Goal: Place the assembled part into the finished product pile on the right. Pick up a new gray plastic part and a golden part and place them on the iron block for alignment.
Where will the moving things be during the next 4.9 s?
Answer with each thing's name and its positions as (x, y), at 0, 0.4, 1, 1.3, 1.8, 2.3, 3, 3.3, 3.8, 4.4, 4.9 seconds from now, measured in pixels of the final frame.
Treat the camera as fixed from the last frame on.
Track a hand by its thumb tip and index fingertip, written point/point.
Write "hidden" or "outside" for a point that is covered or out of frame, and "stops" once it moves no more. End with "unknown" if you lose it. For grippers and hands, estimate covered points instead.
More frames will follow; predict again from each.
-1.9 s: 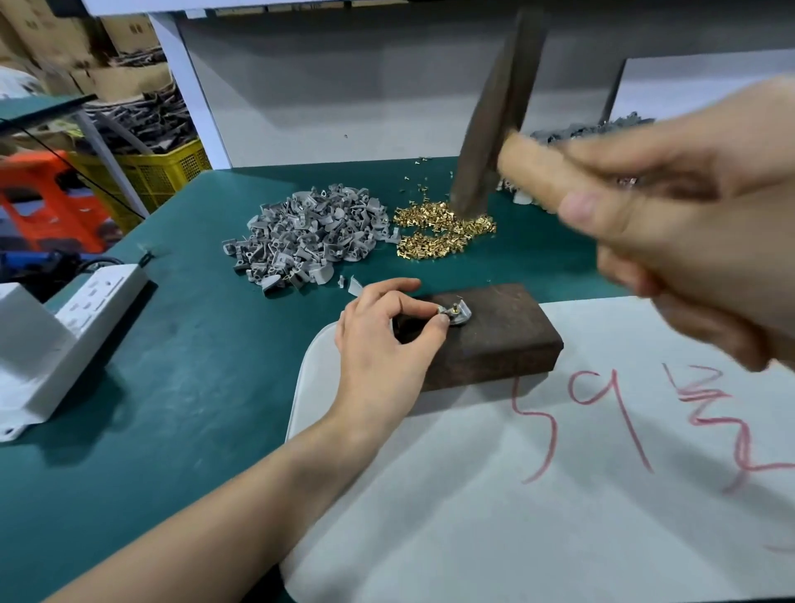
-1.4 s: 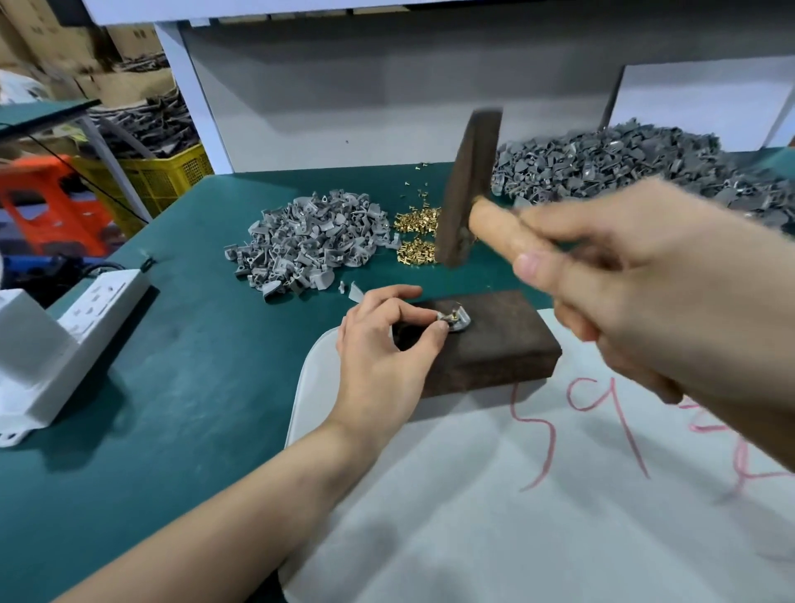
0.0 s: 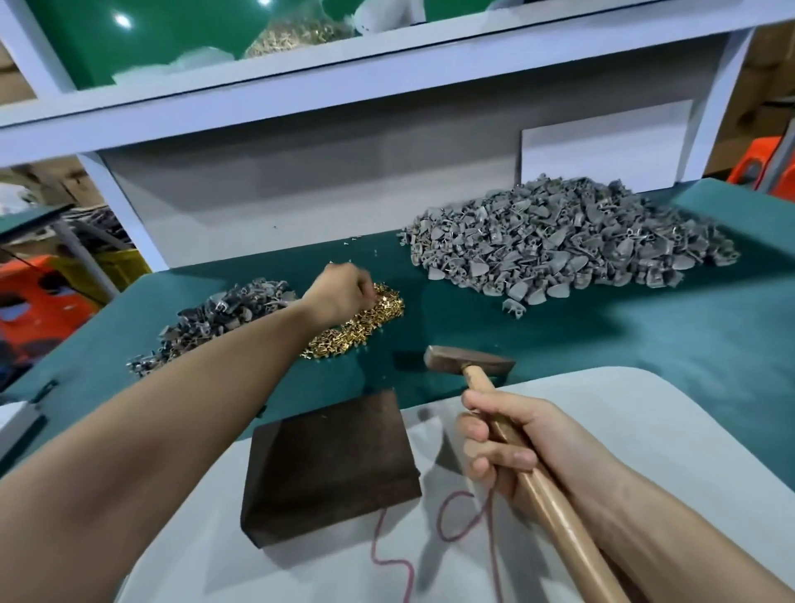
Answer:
hammer with wooden handle: (528, 463) (522, 473) (524, 480) (510, 495) (526, 507) (485, 598) stops
gray plastic part: (247, 403) (247, 403) (247, 403) (244, 403) (279, 362) (310, 388) (303, 385) (296, 393) (306, 389) (315, 392) (318, 405)
left hand: (368, 300)/(371, 302) (335, 316)/(342, 314) (294, 320)/(304, 306) (235, 398)/(257, 388) (282, 379)/(274, 371) (317, 407)/(300, 392) (315, 411)/(304, 400) (312, 421)/(311, 408) (308, 413)/(322, 412) (322, 409)/(324, 389) (330, 414)/(333, 408)
right hand: (455, 394)/(476, 427) (458, 396)/(465, 411) (462, 393)/(461, 408) (453, 411)/(449, 427) (486, 414)/(498, 430) (401, 385)/(399, 396) (308, 416)/(315, 406) (313, 421)/(308, 404) (317, 414)/(304, 411) (337, 385)/(329, 386) (332, 402)/(316, 405)

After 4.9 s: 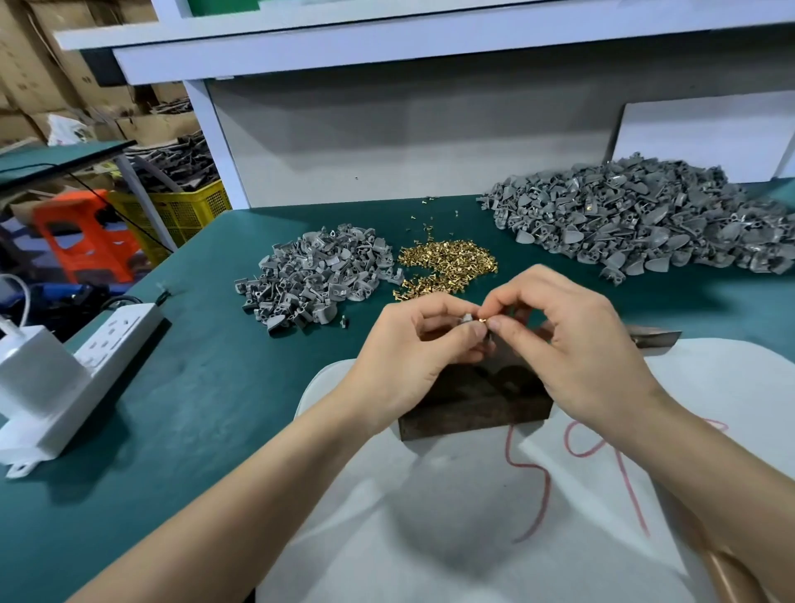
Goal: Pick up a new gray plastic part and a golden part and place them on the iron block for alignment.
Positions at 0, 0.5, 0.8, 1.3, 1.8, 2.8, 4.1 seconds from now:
gray plastic part: (471, 322) (474, 329) (475, 334) (486, 353) (498, 368) stops
small golden pin: (482, 321) hidden hidden hidden (505, 365) (503, 364) hidden
left hand: (482, 331)/(490, 324) (478, 325)/(489, 330) (481, 351)/(498, 333) (491, 360)/(486, 339) (494, 378)/(499, 354) (499, 374)/(502, 355) (498, 371)/(504, 352)
right hand: (486, 320)/(478, 318) (484, 321)/(484, 319) (480, 340)/(486, 341) (490, 358)/(498, 364) (501, 363)/(510, 371) stops

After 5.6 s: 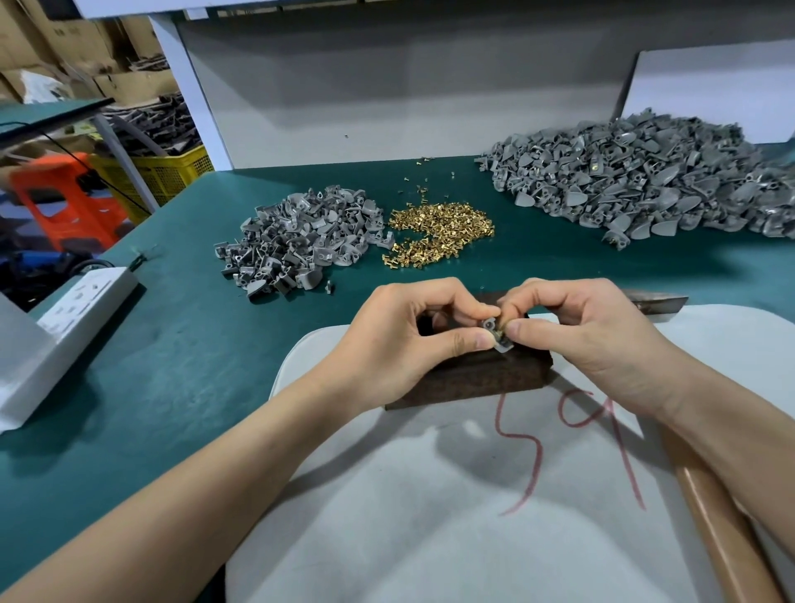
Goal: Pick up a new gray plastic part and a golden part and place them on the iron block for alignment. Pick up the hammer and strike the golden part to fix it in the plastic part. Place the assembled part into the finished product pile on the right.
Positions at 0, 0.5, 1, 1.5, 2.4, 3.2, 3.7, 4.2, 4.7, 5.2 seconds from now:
hammer with wooden handle: (674, 441) (674, 441) (742, 443) (677, 414) (591, 377) (585, 316) (679, 333) (679, 331) (692, 345) (704, 336)
gray plastic part: (497, 334) (493, 330) (480, 323) (480, 321) (477, 324) (477, 321) (479, 313) (478, 313) (427, 276) (539, 181)
small golden pin: (499, 333) (496, 324) (477, 318) (477, 318) hidden (475, 316) (476, 306) (475, 306) (425, 271) hidden
left hand: (494, 341)/(493, 325) (485, 335)/(482, 319) (470, 322)/(467, 322) (467, 321)/(466, 325) (464, 320)/(460, 322) (465, 319)/(462, 322) (469, 309)/(469, 319) (467, 308)/(471, 319) (409, 274)/(409, 282) (555, 179)/(542, 168)
right hand: (494, 329)/(496, 336) (510, 307)/(493, 313) (633, 350)/(663, 366) (542, 318)/(544, 299) (520, 310)/(539, 316) (523, 296)/(536, 293) (622, 251)/(581, 255) (628, 255)/(582, 257) (634, 262)/(602, 265) (644, 265)/(616, 268)

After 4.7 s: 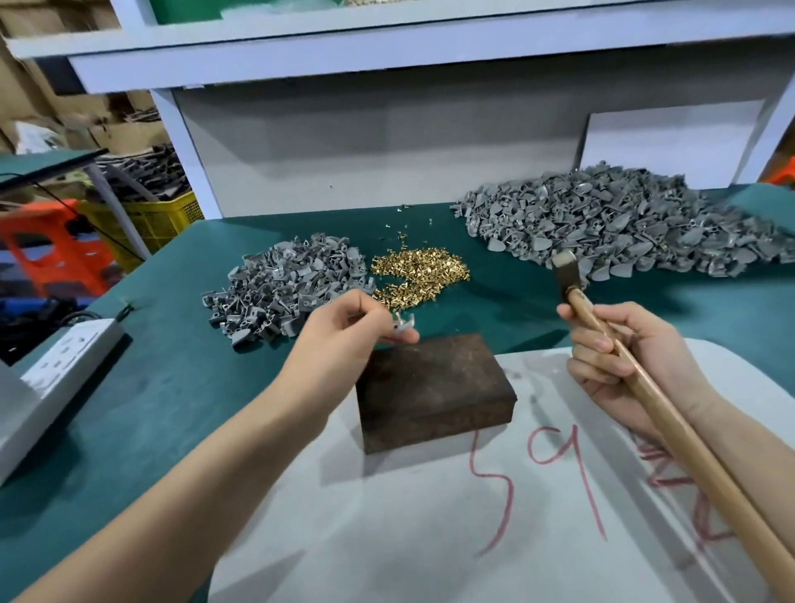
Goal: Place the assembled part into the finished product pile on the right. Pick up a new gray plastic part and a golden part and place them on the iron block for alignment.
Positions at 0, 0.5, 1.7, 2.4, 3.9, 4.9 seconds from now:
hammer with wooden handle: (640, 383) (636, 378) (625, 381) (603, 432) (591, 410) (591, 410)
gray plastic part: (402, 324) (505, 231) hidden hidden hidden hidden
gray plastic part: hidden hidden hidden (366, 281) hidden (453, 395)
left hand: (386, 323)/(386, 331) (518, 230)/(507, 219) (291, 300)/(305, 303) (339, 287)/(355, 296) (460, 367)/(479, 310) (426, 384)/(448, 358)
right hand: (588, 306)/(561, 309) (598, 308)/(573, 312) (582, 312)/(541, 307) (566, 345)/(571, 368) (500, 365)/(475, 343) (483, 374)/(474, 374)

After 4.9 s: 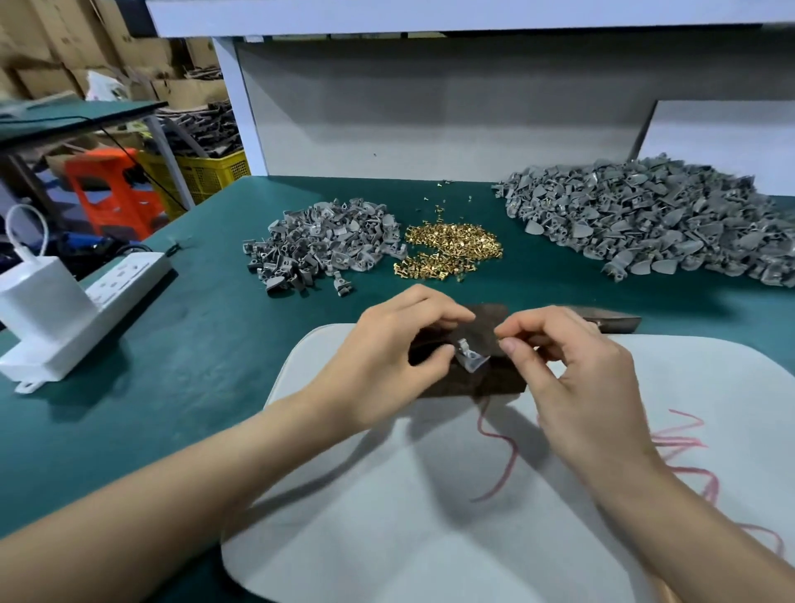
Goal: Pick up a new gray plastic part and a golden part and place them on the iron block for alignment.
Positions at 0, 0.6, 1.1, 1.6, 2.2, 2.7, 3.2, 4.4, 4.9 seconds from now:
gray plastic part: (470, 357) (454, 343) (451, 349) (443, 348) (453, 352) (449, 350) (450, 351) stops
small golden pin: hidden hidden (442, 336) (438, 336) (446, 341) (453, 346) stops
left hand: (445, 343)/(470, 321) (448, 336)/(448, 334) (447, 340)/(449, 341) (439, 339)/(441, 344) (445, 339)/(453, 340) (444, 346)/(453, 343) stops
right hand: (503, 338)/(493, 336) (478, 339)/(469, 332) (442, 334)/(438, 328) (437, 339)/(432, 332) (458, 343)/(453, 345) (455, 344)/(450, 344) (461, 346)/(454, 345) (459, 351)/(456, 353) (468, 335)/(451, 330)

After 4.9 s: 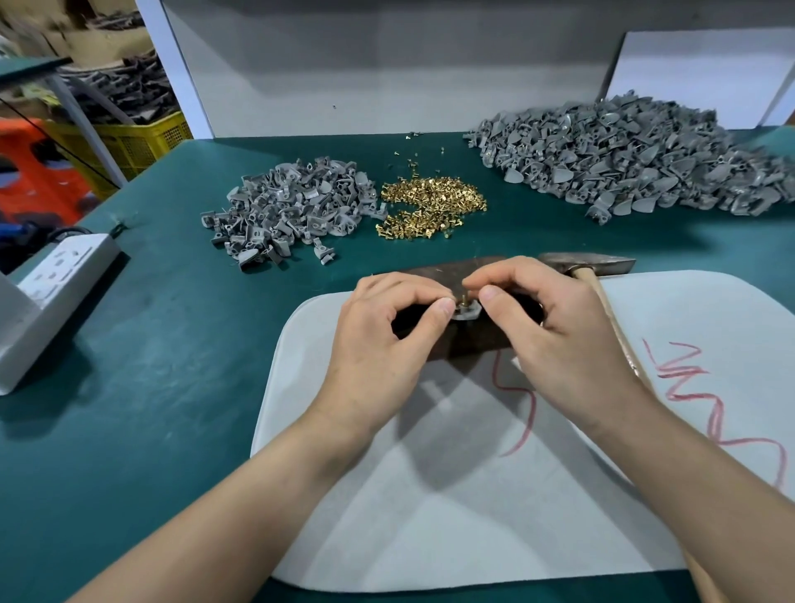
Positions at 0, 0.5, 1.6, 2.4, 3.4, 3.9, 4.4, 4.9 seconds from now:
left hand: (450, 299)/(462, 306) (449, 298)/(461, 306) (470, 305)/(475, 297) (480, 317)/(488, 276) (482, 318)/(485, 285) (486, 318)/(489, 281) (487, 320)/(485, 285) (482, 320)/(482, 288)
right hand: (478, 290)/(460, 286) (455, 329)/(447, 299) (473, 312)/(465, 308) (468, 313)/(468, 314) (469, 314)/(470, 314) stops

